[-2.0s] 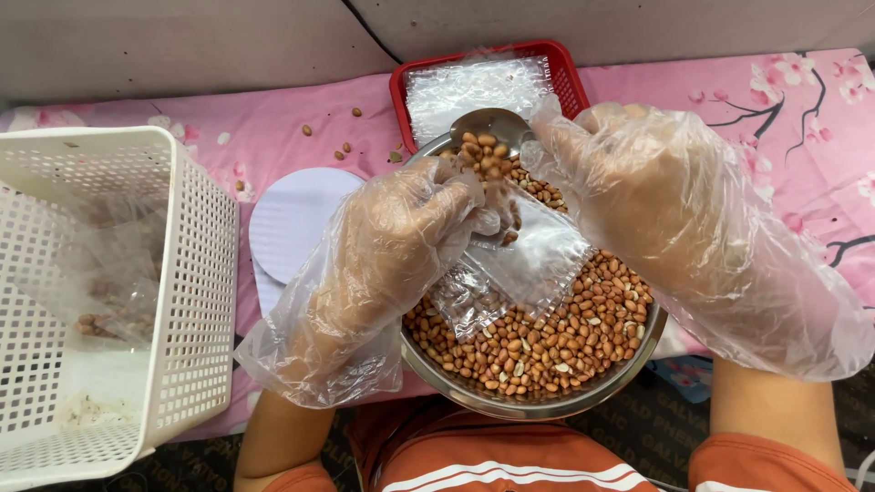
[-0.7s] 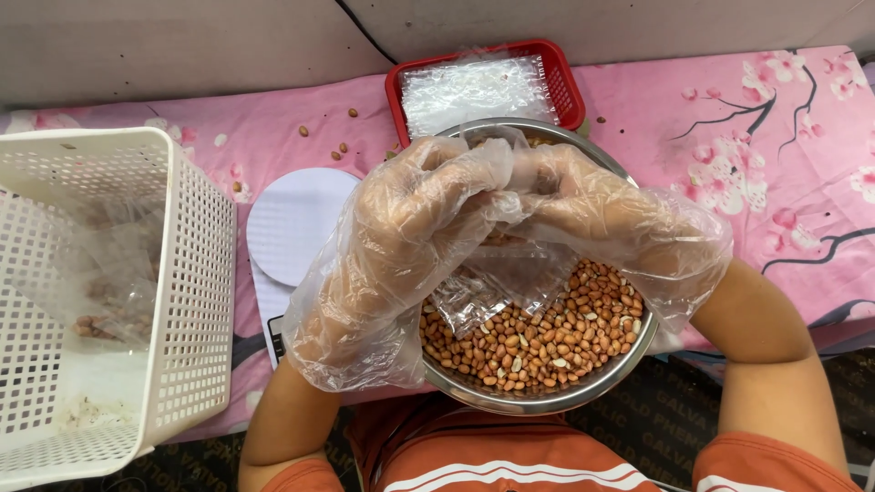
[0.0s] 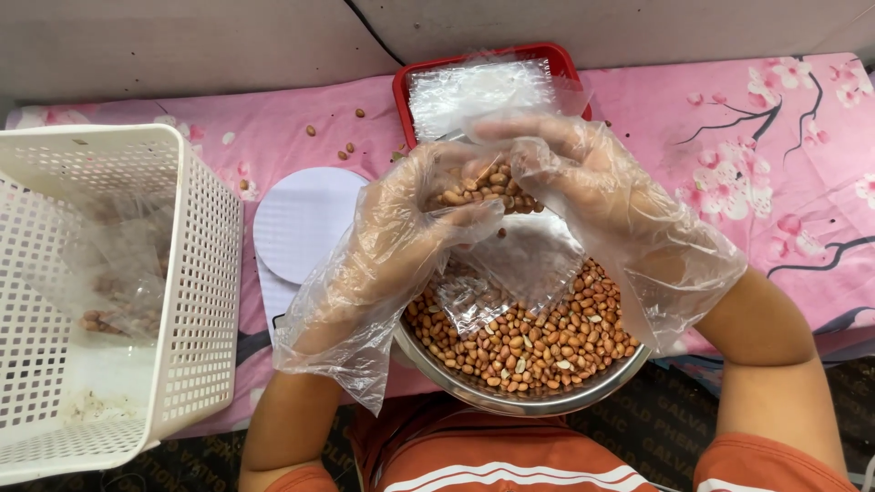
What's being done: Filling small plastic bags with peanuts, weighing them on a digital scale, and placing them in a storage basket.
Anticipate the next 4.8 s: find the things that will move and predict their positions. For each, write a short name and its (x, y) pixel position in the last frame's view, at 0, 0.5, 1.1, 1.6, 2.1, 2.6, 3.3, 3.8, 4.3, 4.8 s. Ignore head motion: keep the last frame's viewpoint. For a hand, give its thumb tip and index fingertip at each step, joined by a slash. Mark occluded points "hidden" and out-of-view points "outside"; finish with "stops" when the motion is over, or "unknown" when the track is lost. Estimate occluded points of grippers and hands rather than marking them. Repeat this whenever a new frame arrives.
small clear plastic bag of peanuts: (489, 180) (506, 185) (463, 184) (453, 219) (407, 235) (284, 229) (289, 217) stops
left hand: (499, 207)/(484, 156) (468, 179)/(468, 203) (437, 167)/(424, 181) (436, 183)/(446, 195) (323, 212)/(337, 235) (275, 337)/(271, 316) (251, 347)/(250, 356) (255, 343)/(252, 354) stops
right hand: (520, 165)/(478, 136) (527, 148)/(482, 153) (477, 211)/(456, 178) (479, 209)/(448, 205) (418, 219)/(407, 205) (291, 205)/(288, 209) (301, 178)/(309, 168) (308, 166)/(315, 140) (305, 163)/(313, 139) (298, 159)/(301, 135)

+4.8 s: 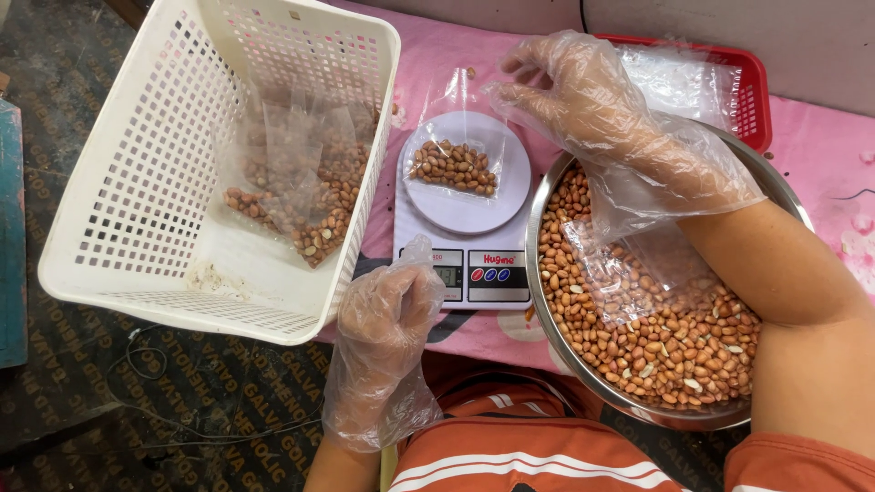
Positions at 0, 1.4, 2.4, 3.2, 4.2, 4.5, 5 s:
small clear plastic bag of peanuts: (455, 152) (604, 153) (718, 196) (700, 184) (693, 186) (688, 182) (682, 182)
metal spoon: hidden hidden hidden hidden (786, 170) (829, 150) (813, 139)
left hand: (425, 265)/(420, 275) (603, 249)/(516, 178) (716, 236)/(726, 176) (723, 214)/(727, 175) (705, 226)/(722, 155) (715, 232)/(723, 157) (690, 240)/(712, 169)
right hand: (496, 97)/(503, 72) (632, 86)/(646, 86) (792, 181)/(827, 135) (785, 218)/(791, 246) outside outside outside

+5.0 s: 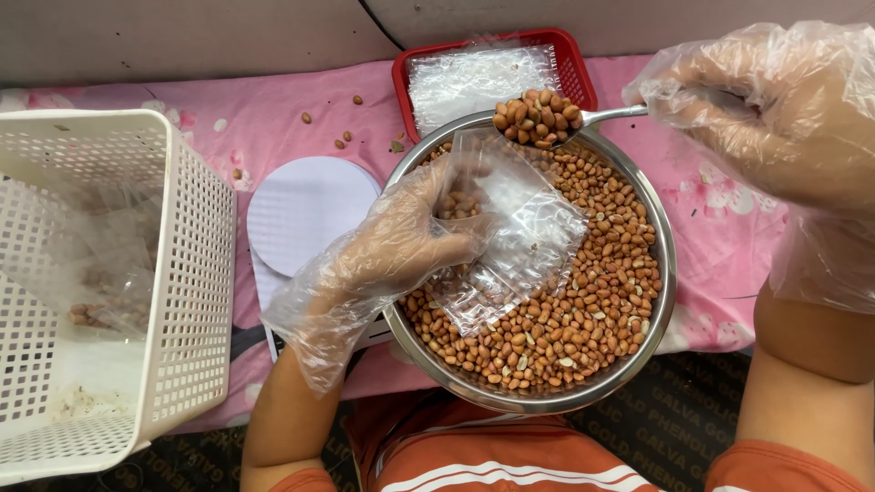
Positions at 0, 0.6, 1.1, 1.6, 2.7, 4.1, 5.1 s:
small clear plastic bag of peanuts: (472, 191) (474, 197) (478, 190) (464, 198) (491, 202) (499, 242) (516, 251)
metal spoon: (571, 119) (578, 127) (541, 149) (565, 120) hidden (512, 170) (512, 170)
left hand: (477, 250)/(492, 173) (461, 260)/(491, 187) (484, 249)/(490, 163) (472, 257)/(496, 175) (488, 276)/(504, 175) (478, 203)/(478, 229) (502, 215)/(501, 220)
right hand: (661, 102)/(653, 82) (658, 109)/(654, 95) (605, 139)/(614, 117) (626, 116)/(642, 105) (530, 154)/(523, 166) (516, 231)/(481, 227) (526, 232)/(480, 231)

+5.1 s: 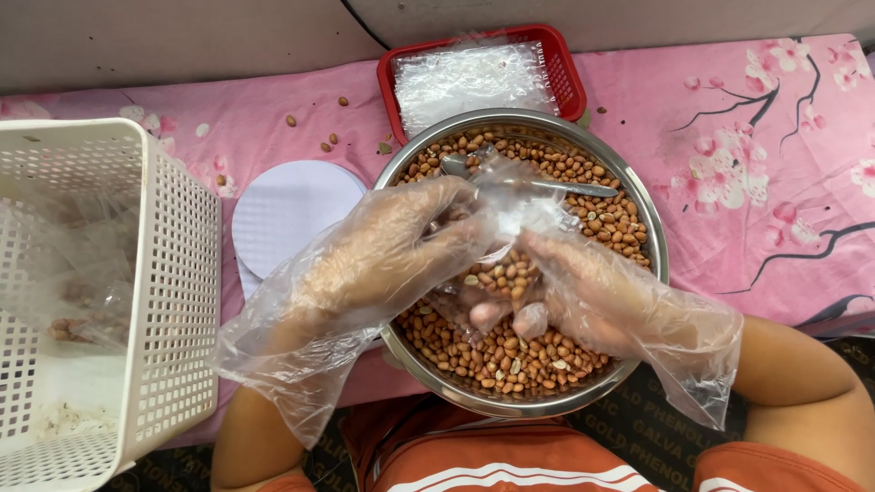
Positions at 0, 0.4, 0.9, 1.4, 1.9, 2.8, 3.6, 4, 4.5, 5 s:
small clear plastic bag of peanuts: (506, 254) (481, 207) (484, 204) (484, 205) (491, 195) (487, 215) (487, 236) (482, 245) (479, 228) (468, 233)
left hand: (489, 220)/(490, 224) (481, 249)/(480, 196) (448, 205)/(469, 193) (440, 195)/(452, 200) (442, 196)/(439, 206) (462, 207)/(468, 217) (464, 225)/(445, 244) (477, 243)/(469, 234) (444, 222)/(442, 224) (430, 214)/(425, 228)
right hand: (516, 234)/(470, 233) (538, 196)/(485, 170) (512, 195)/(489, 190) (514, 181)/(504, 176) (481, 243)/(463, 204) (499, 193)/(490, 190) (505, 221)/(506, 222) (495, 243)/(488, 232) (524, 217)/(517, 214) (516, 193)/(508, 214)

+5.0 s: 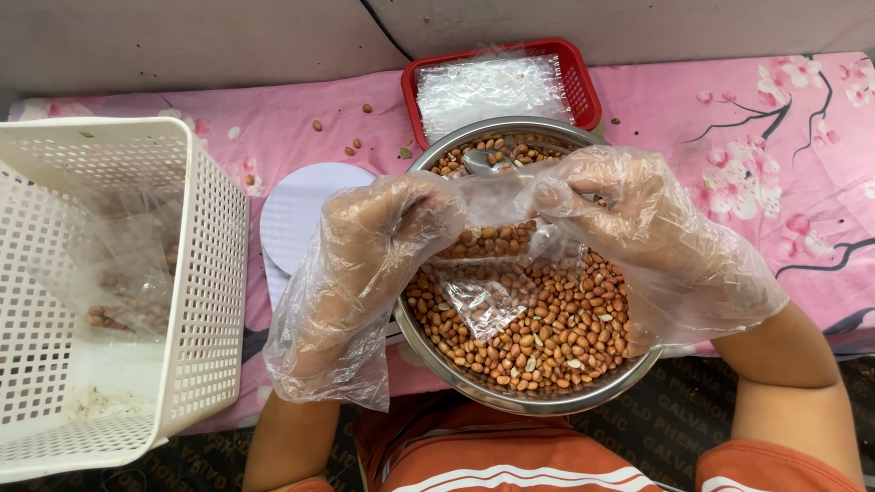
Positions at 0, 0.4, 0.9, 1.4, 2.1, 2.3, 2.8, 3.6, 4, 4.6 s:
small clear plastic bag of peanuts: (489, 225) (471, 237) (476, 234) (448, 255) (248, 279) (261, 267) (281, 238) (285, 236) stops
left hand: (454, 207)/(448, 221) (445, 209)/(442, 191) (448, 208)/(444, 205) (431, 226)/(421, 229) (305, 338)/(310, 327) (310, 335)/(304, 323) (250, 338)/(253, 327) (249, 340)/(258, 332) stops
right hand: (535, 190)/(526, 212) (507, 236)/(505, 238) (523, 220)/(515, 220) (559, 199)/(453, 223) (245, 247)/(296, 258) (281, 237)/(275, 251) (311, 176)/(313, 187) (288, 163)/(316, 156) (290, 163)/(318, 154) (284, 214)/(297, 193)

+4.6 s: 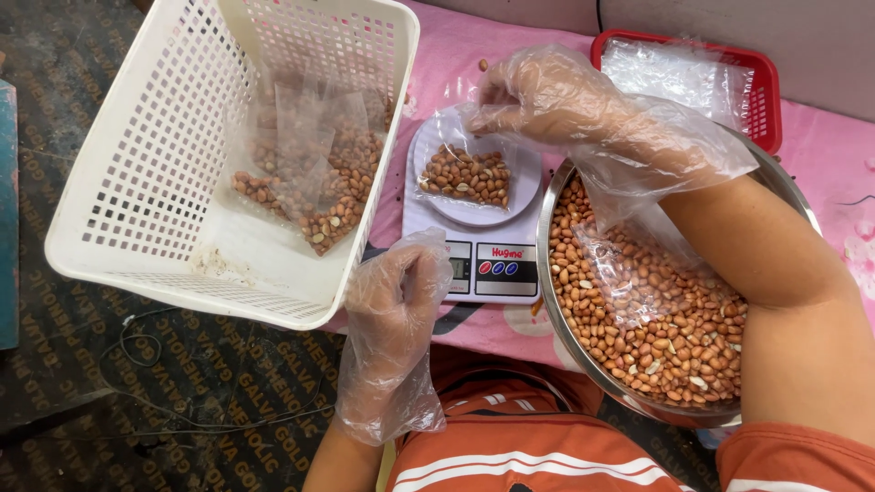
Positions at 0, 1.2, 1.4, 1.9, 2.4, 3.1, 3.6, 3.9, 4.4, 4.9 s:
small clear plastic bag of peanuts: (466, 163) (803, 234) (805, 218) (742, 241) (736, 260) (740, 271) (761, 264) (758, 267) (744, 274) (769, 265)
left hand: (427, 250)/(435, 249) (782, 260)/(792, 215) (803, 249)/(800, 200) (796, 225)/(768, 230) (809, 228)/(772, 248) (792, 249)/(760, 250) (830, 225)/(770, 254) (809, 206)/(745, 245) (786, 228)/(742, 258) (804, 229)/(769, 237)
right hand: (466, 139)/(480, 122) outside (870, 189)/(852, 184) (724, 272)/(693, 248) (706, 267)/(664, 253) (709, 275)/(673, 249) (755, 251)/(691, 232) (772, 248)/(696, 224) (736, 264)/(684, 237) (769, 257)/(711, 217)

